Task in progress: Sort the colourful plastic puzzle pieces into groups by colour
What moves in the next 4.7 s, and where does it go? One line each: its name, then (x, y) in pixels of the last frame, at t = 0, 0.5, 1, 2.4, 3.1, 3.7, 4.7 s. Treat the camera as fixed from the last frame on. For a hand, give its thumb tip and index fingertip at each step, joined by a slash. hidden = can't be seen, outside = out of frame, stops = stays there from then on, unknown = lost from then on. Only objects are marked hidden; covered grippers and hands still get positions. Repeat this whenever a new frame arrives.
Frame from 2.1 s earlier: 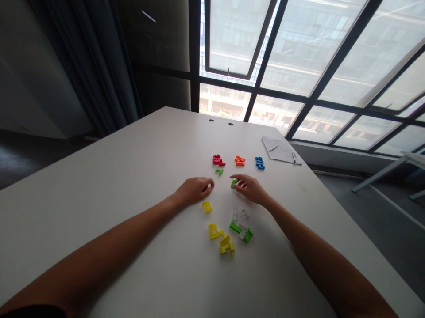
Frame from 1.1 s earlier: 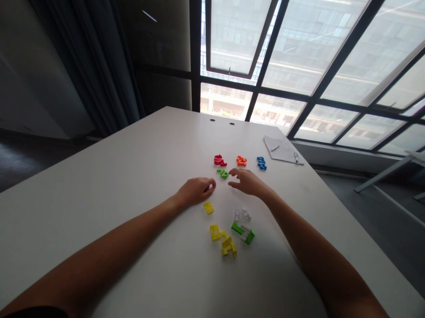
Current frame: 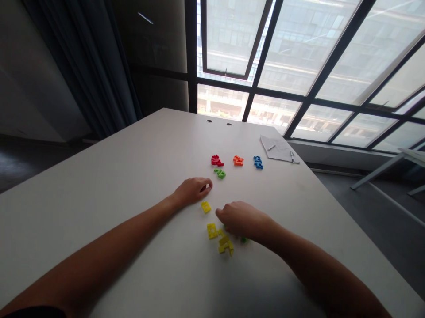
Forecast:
green puzzle piece: (225, 202) (221, 188) (219, 189) (217, 174) stops
green puzzle piece: (244, 239) (244, 239) (244, 239) hidden (255, 212) (248, 204) (231, 184)
left hand: (209, 189)/(210, 189) (209, 189)/(211, 189) (213, 191)/(217, 190) (217, 174)/(216, 173) (217, 176)/(217, 173) (216, 177)/(223, 168) (210, 177)/(213, 165)
right hand: (228, 225)/(225, 222) (226, 190)/(217, 183) (227, 193)/(223, 186) (246, 249)/(236, 221) (254, 223)/(249, 208) (246, 214)/(240, 198) (231, 189)/(231, 177)

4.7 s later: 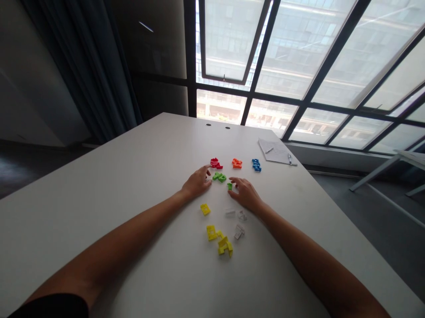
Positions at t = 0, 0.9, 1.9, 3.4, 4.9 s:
green puzzle piece: (230, 186) (221, 187) (220, 182) stops
white puzzle piece: (230, 213) (230, 213) (230, 213) (239, 193) (259, 175)
left hand: (209, 180)/(213, 168) (207, 190)/(211, 190) (214, 191)/(217, 185) (208, 193)/(209, 195) (209, 191)/(209, 194)
right hand: (230, 192)/(230, 180) (224, 190)/(224, 187) (234, 191)/(227, 193) (240, 195)/(242, 193) (260, 176)/(258, 175)

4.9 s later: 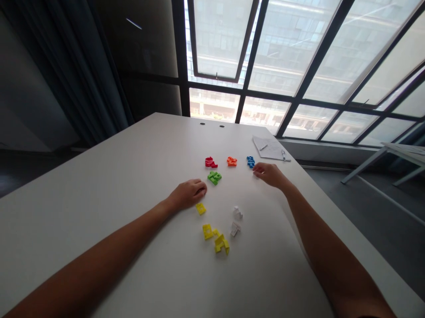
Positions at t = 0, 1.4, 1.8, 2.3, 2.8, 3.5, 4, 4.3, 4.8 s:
white puzzle piece: (254, 172) (254, 176) (254, 176) (259, 172) (264, 167) (260, 174) (261, 175) (261, 177) (257, 179)
white puzzle piece: (238, 213) (259, 181) stops
right hand: (255, 173)/(253, 173) (263, 183)/(254, 179) (256, 186)/(258, 181) (257, 174)/(255, 168) (265, 166)/(263, 166) (261, 175)/(261, 173) (263, 176)/(262, 174) (263, 176)/(262, 174) (263, 169)/(257, 166)

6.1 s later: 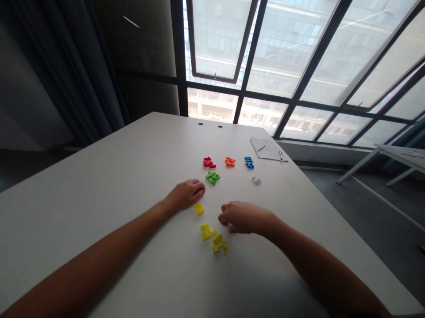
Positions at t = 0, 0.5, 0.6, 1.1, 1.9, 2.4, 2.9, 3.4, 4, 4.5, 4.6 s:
white puzzle piece: (250, 194) (259, 176) (261, 178) (260, 186) stops
yellow puzzle piece: (218, 239) (218, 239) (218, 239) (218, 239) (217, 241) (225, 217) (232, 189) (233, 176) stops
yellow puzzle piece: (199, 209) (199, 209) (199, 209) (199, 209) (199, 209) (199, 209) (199, 209) (199, 209) (197, 208) (214, 197) (220, 196)
right hand: (233, 231)/(228, 228) (259, 176)/(257, 174) (260, 179)/(261, 177) (264, 190)/(263, 187) (222, 234)/(215, 243) (228, 219)/(222, 219) (235, 188)/(231, 190) (236, 178)/(233, 174) (207, 213)/(196, 212) (215, 198)/(211, 196) (222, 191)/(219, 193)

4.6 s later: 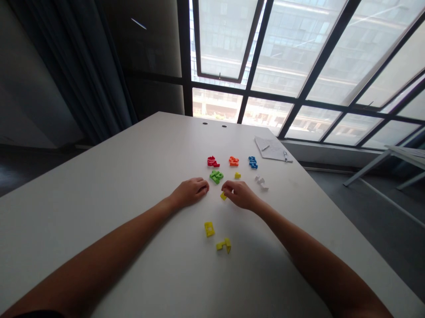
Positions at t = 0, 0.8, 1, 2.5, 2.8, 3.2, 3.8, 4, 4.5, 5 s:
yellow puzzle piece: (224, 195) (237, 189) (240, 180) stops
yellow puzzle piece: (209, 229) (209, 229) (209, 229) (241, 184) stops
yellow puzzle piece: (224, 246) (224, 246) (224, 246) (224, 246) (224, 246) (224, 246) (225, 229) (241, 196) (243, 187) (243, 188)
right hand: (225, 190)/(223, 192) (237, 192)/(235, 184) (239, 182)/(242, 174) (240, 187)/(243, 184) (243, 183)/(245, 181) (231, 259)/(223, 239) (231, 236)/(228, 227) (242, 202)/(242, 198) (244, 186)/(246, 179) (234, 200)/(243, 208)

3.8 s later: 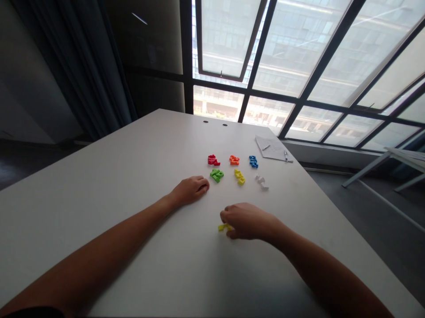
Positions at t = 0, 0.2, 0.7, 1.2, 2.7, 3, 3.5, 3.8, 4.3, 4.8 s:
yellow puzzle piece: (225, 228) (241, 195) (244, 186) stops
left hand: (206, 188)/(207, 190) (205, 188)/(207, 190) (205, 188)/(207, 190) (201, 193)/(202, 195) (198, 234)/(208, 196) (200, 228)/(208, 198) (202, 219)/(210, 202) (201, 230)/(210, 195) (201, 206)/(204, 201) (195, 199)/(197, 202)
right hand: (230, 235)/(228, 226) (242, 202)/(243, 197) (245, 185)/(246, 179) (234, 199)/(243, 208) (218, 237)/(220, 202) (219, 236)/(220, 202) (220, 236)/(220, 202) (219, 236)/(219, 202) (250, 193)/(244, 190) (259, 185)/(261, 177)

